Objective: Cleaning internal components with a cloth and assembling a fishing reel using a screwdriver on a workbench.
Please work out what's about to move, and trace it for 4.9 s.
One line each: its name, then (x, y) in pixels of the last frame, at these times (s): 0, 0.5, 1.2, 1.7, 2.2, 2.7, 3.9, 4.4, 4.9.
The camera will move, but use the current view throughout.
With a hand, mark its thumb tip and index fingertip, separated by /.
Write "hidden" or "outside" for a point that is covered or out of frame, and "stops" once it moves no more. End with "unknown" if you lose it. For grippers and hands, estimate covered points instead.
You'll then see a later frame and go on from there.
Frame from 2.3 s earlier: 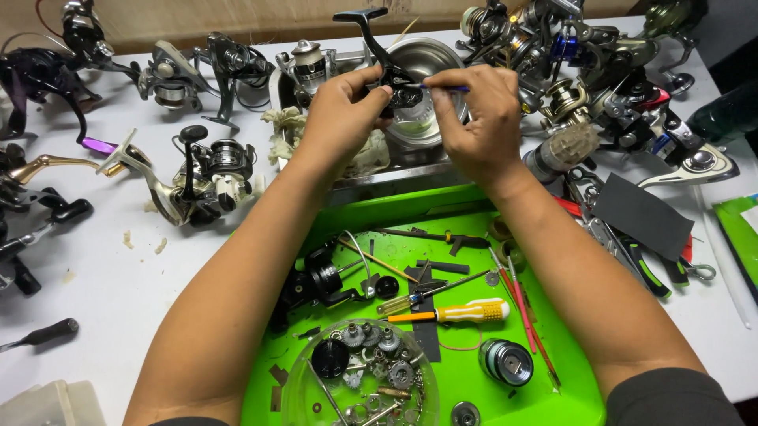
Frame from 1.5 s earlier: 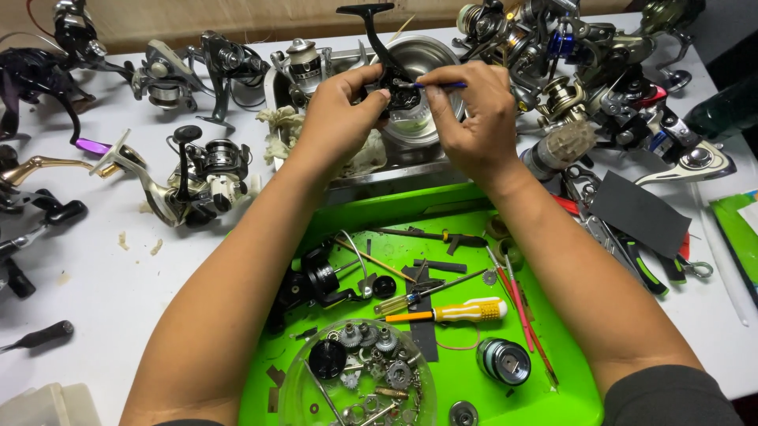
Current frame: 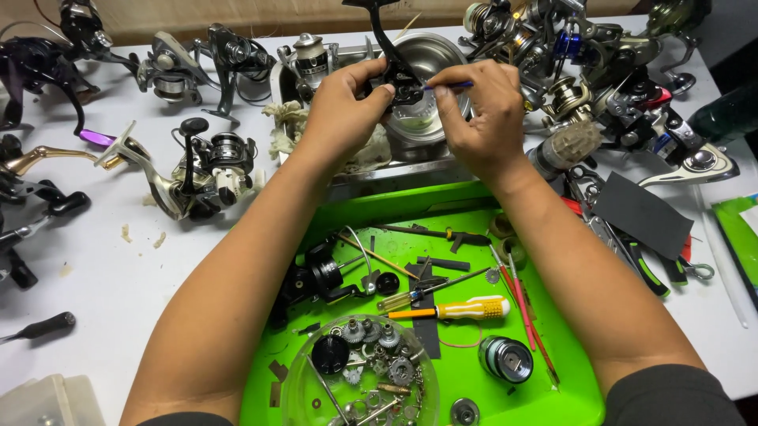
small blue-handled brush: (442, 86) (440, 88) (467, 69) (448, 97) (441, 92) (428, 105) (439, 90) (440, 87) (453, 74)
right hand: (439, 86)/(434, 83) (438, 88)/(432, 86) (466, 72)/(457, 70) (446, 89)/(446, 93) (442, 95)/(432, 89) (424, 105)/(421, 101) (438, 90)/(435, 88) (435, 85)/(441, 91) (454, 70)/(453, 71)

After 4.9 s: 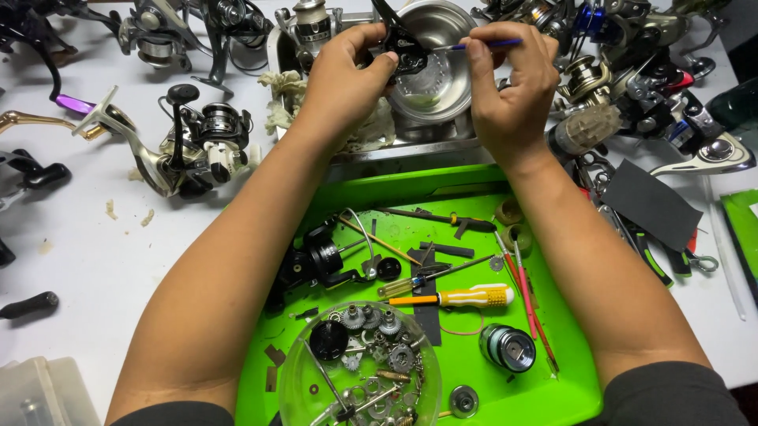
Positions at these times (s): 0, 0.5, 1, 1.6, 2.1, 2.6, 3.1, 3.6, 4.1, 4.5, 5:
small blue-handled brush: (471, 45) (451, 53) (443, 55) (437, 54) (447, 49) (446, 61) (450, 60) (443, 68) (439, 70) (443, 70) (446, 67)
left hand: (392, 53)/(386, 26) (398, 56)/(390, 30) (397, 44)/(397, 40) (398, 42)/(400, 40) (401, 50)/(392, 29) (396, 52)/(398, 21) (396, 58)/(396, 26) (398, 62)/(400, 28) stops
right hand: (473, 41)/(471, 42) (444, 57)/(445, 51) (437, 63)/(436, 56) (439, 68)/(431, 63) (453, 62)/(448, 54) (453, 61)/(446, 54) (451, 59)/(446, 53) (440, 66)/(435, 64) stops

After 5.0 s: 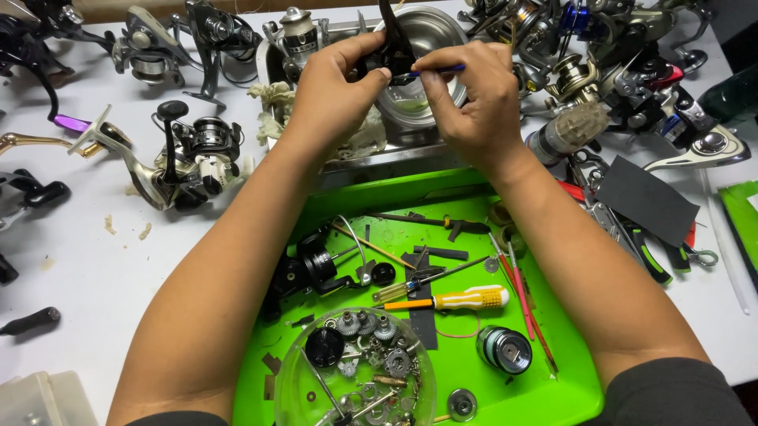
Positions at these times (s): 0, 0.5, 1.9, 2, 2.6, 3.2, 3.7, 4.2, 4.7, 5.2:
small blue-handled brush: (428, 72) (453, 56) (441, 58) (439, 68) (439, 67) (438, 67) (429, 69) (431, 69) (441, 65) (436, 62)
right hand: (423, 71)/(418, 70) (456, 53)/(449, 51) (439, 59)/(435, 58) (437, 64)/(433, 63) (435, 63)/(432, 64) (435, 63)/(430, 63) (425, 67)/(422, 63) (425, 67)/(422, 65) (436, 62)/(431, 63) (431, 64)/(429, 57)

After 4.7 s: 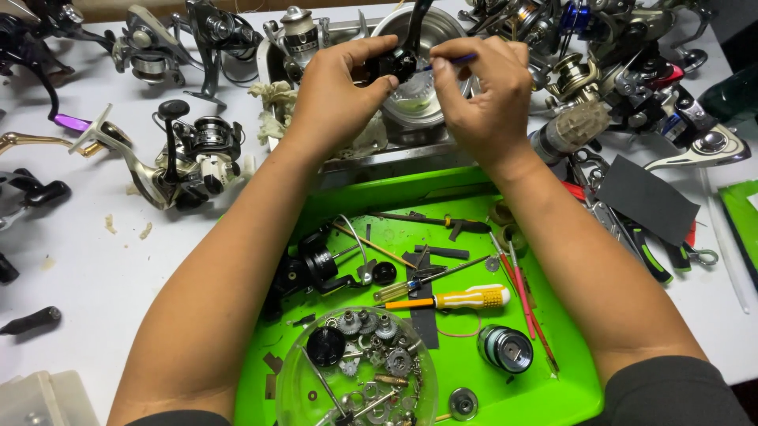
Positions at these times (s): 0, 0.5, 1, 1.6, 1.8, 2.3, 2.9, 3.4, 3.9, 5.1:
black fishing reel body: (404, 56) (405, 50) (403, 51) (407, 50) (406, 50) (393, 41) (396, 40) (398, 35) (399, 35) (400, 44)
small blue-handled brush: (442, 64) (437, 61) (433, 64) (431, 66) (426, 68) (443, 64) (431, 85) (441, 82) (441, 79) (446, 57)
left hand: (395, 79)/(398, 39) (388, 78)/(399, 39) (390, 77)/(400, 39) (394, 79)/(402, 42) (395, 79)/(401, 43) (380, 62)/(376, 24) (386, 59)/(378, 24) (388, 52)/(377, 23) (385, 49)/(377, 24) (387, 49)/(386, 44)
right hand: (437, 61)/(432, 62) (432, 62)/(430, 56) (428, 66)/(424, 58) (423, 67)/(421, 62) (420, 69)/(421, 62) (442, 63)/(435, 60) (429, 76)/(428, 78) (444, 72)/(436, 72) (442, 68)/(438, 71) (438, 57)/(436, 55)

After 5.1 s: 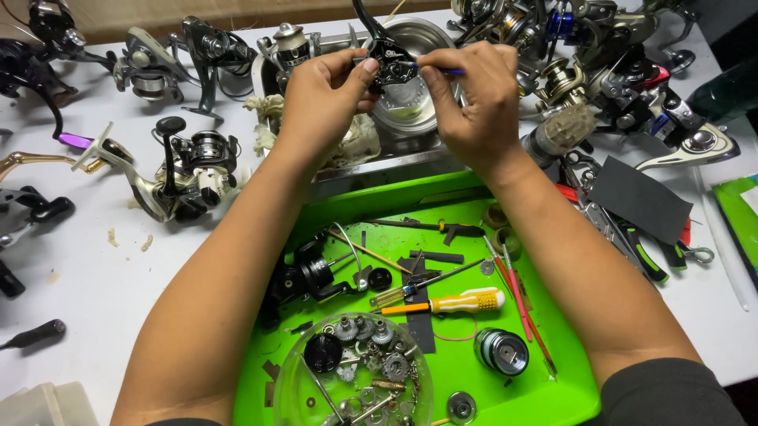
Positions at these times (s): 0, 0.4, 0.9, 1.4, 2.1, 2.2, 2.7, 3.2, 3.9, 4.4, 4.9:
black fishing reel body: (388, 57) (391, 64) (392, 67) (395, 73) (396, 75) (394, 77) (393, 69) (389, 69) (391, 68) (391, 67) (399, 68)
left hand: (375, 62)/(375, 57) (381, 69)/(379, 59) (385, 74)/(381, 66) (384, 78)/(383, 71) (385, 77)/(389, 78) (385, 78)/(389, 80) (382, 74)/(385, 71) (381, 74)/(379, 65) (383, 70)/(386, 77) (387, 73)/(386, 76) (388, 81)/(386, 69)

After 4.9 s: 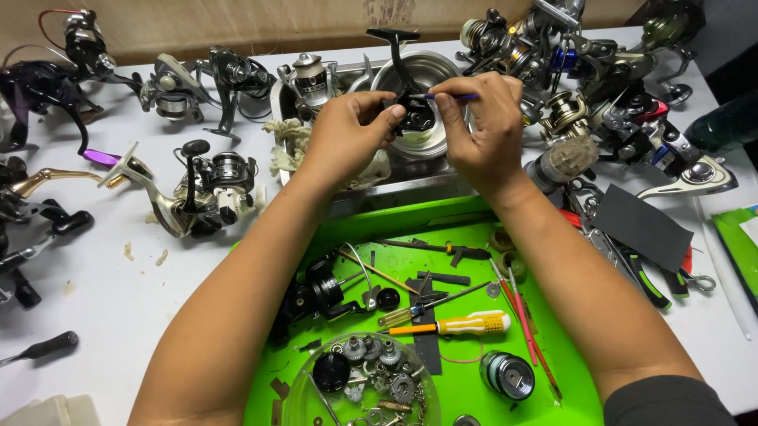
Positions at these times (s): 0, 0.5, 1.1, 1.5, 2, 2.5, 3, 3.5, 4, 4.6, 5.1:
black fishing reel body: (411, 98) (405, 89) (403, 83) (400, 82) (400, 81) (406, 89) (409, 92) (413, 98) stops
small blue-handled brush: (444, 96) (459, 91) (444, 109) (443, 113) (466, 88) (437, 105) (448, 95) stops
left hand: (400, 110)/(398, 98) (394, 109)/(389, 84) (389, 105)/(385, 74) (386, 100)/(381, 72) (384, 96)/(382, 79) (397, 98)/(393, 90) (400, 101)/(394, 91) (404, 109)/(395, 93) stops
right hand: (438, 98)/(435, 100) (459, 88)/(453, 92) (440, 104)/(439, 105) (437, 109)/(438, 112) (464, 85)/(460, 87) (434, 104)/(433, 102) (448, 93)/(444, 91) (450, 93)/(447, 96) (440, 98)/(438, 96) (446, 95)/(443, 95) (447, 97)/(445, 98)

